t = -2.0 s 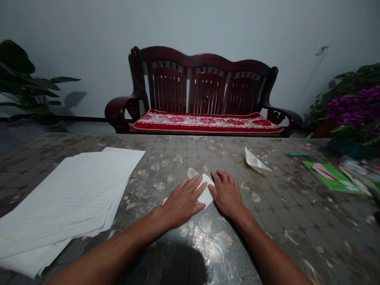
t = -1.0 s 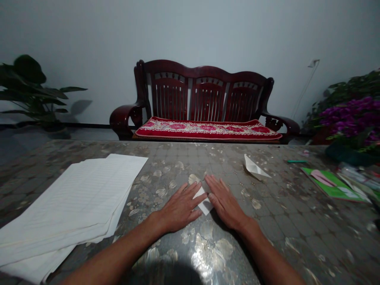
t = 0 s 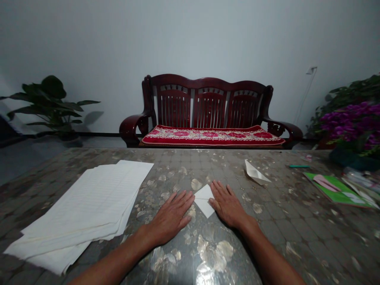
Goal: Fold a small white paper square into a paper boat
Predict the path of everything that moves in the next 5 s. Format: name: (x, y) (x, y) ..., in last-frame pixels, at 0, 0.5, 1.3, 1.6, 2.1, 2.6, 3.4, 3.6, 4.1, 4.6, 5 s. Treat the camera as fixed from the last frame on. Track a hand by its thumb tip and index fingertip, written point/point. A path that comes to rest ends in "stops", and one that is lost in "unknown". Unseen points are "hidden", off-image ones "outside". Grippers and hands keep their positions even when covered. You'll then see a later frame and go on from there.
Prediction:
small folded white paper: (205, 201) (205, 200) (208, 207) (208, 207) (206, 182) (205, 194) stops
left hand: (190, 218)/(197, 199) (190, 195)/(194, 182) (205, 202)/(205, 191) (203, 210)/(210, 191) (198, 186)/(196, 185) (199, 195)/(201, 190) (198, 198)/(196, 201) (196, 194)/(193, 199) (194, 192)/(192, 198) stops
right hand: (210, 200)/(210, 185) (214, 197)/(211, 185) (214, 199)/(210, 188) (214, 199)/(210, 187) (225, 186)/(222, 175) (216, 195)/(212, 195) (214, 201)/(213, 203) (214, 199)/(214, 202) (215, 195)/(216, 200) (214, 196)/(212, 192) (214, 196)/(210, 191)

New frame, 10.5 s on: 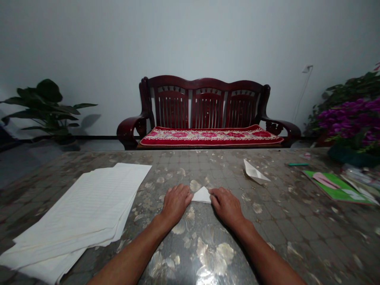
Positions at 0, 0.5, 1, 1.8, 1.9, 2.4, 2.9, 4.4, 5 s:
left hand: (190, 194)/(187, 196) (190, 194)/(187, 196) (190, 194)/(187, 196) (204, 222)/(209, 199) (205, 224)/(209, 199) (205, 225)/(209, 200) (205, 225)/(212, 199) (207, 196)/(205, 183) (192, 193)/(193, 182)
right hand: (213, 196)/(209, 194) (213, 196)/(209, 193) (212, 196)/(209, 194) (213, 196)/(210, 193) (212, 196)/(209, 189) (218, 197)/(216, 185) (199, 202)/(198, 185) unknown

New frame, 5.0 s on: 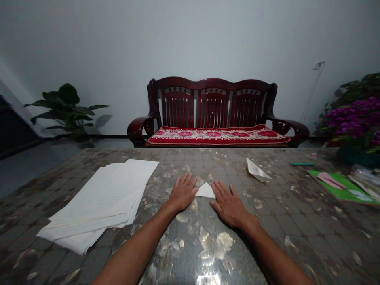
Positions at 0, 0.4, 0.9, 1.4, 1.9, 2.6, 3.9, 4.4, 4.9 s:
small folded white paper: (205, 191) (206, 190) (206, 188) (209, 179) (212, 180) (210, 181) (208, 195) stops
left hand: (196, 188)/(197, 178) (187, 182)/(190, 175) (199, 193)/(200, 182) (203, 182)/(199, 178) (207, 186)/(207, 176) (208, 188)/(208, 178) (203, 197)/(209, 193) (202, 201)/(209, 197) (200, 210)/(211, 200)
right hand: (212, 202)/(212, 186) (216, 200)/(215, 181) (217, 195)/(214, 182) (217, 182)/(217, 171) (214, 180)/(214, 170) (211, 186)/(206, 176) (214, 196)/(209, 194) (211, 201)/(207, 201) (213, 200)/(207, 200)

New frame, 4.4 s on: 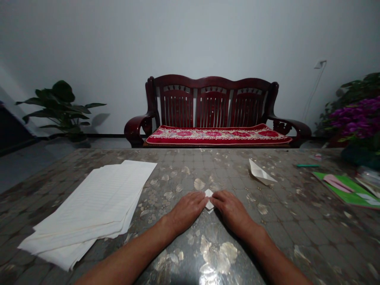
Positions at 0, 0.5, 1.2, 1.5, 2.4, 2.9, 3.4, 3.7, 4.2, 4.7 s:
left hand: (203, 206)/(210, 202) (201, 216)/(213, 205) (201, 210)/(212, 205) (203, 207)/(211, 204) (202, 202)/(203, 203) (201, 200)/(197, 201) (200, 196)/(197, 200) (199, 195)/(197, 199) stops
right hand: (213, 206)/(209, 206) (215, 205)/(208, 204) (224, 205)/(210, 200) (218, 207)/(210, 203) (215, 203)/(214, 204) (214, 200)/(216, 203) (216, 195)/(216, 200) (216, 193)/(216, 198) stops

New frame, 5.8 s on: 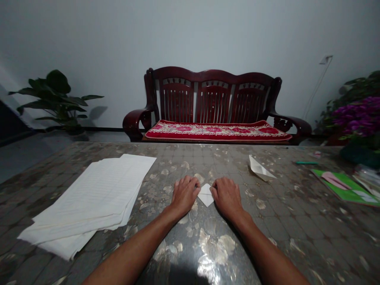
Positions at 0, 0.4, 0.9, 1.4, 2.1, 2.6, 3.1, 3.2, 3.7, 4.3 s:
small folded white paper: (206, 195) (206, 195) (209, 197) (209, 197) (208, 198) (205, 188) (209, 186) (208, 187) (209, 192) (208, 192)
left hand: (199, 189)/(198, 188) (197, 189)/(200, 187) (203, 201)/(211, 189) (203, 207)/(209, 191) (206, 194)/(214, 187) (204, 189)/(203, 186) (208, 188)/(204, 187) (206, 189)/(205, 186) (203, 195)/(205, 195) (205, 197)/(205, 196)
right hand: (213, 188)/(215, 188) (214, 187)/(214, 186) (213, 187)/(214, 184) (217, 187)/(218, 180) (218, 188)/(216, 180) (221, 185)/(217, 180) (217, 190)/(214, 190) (220, 190)/(216, 191) (219, 194)/(215, 195) (213, 199)/(215, 200)

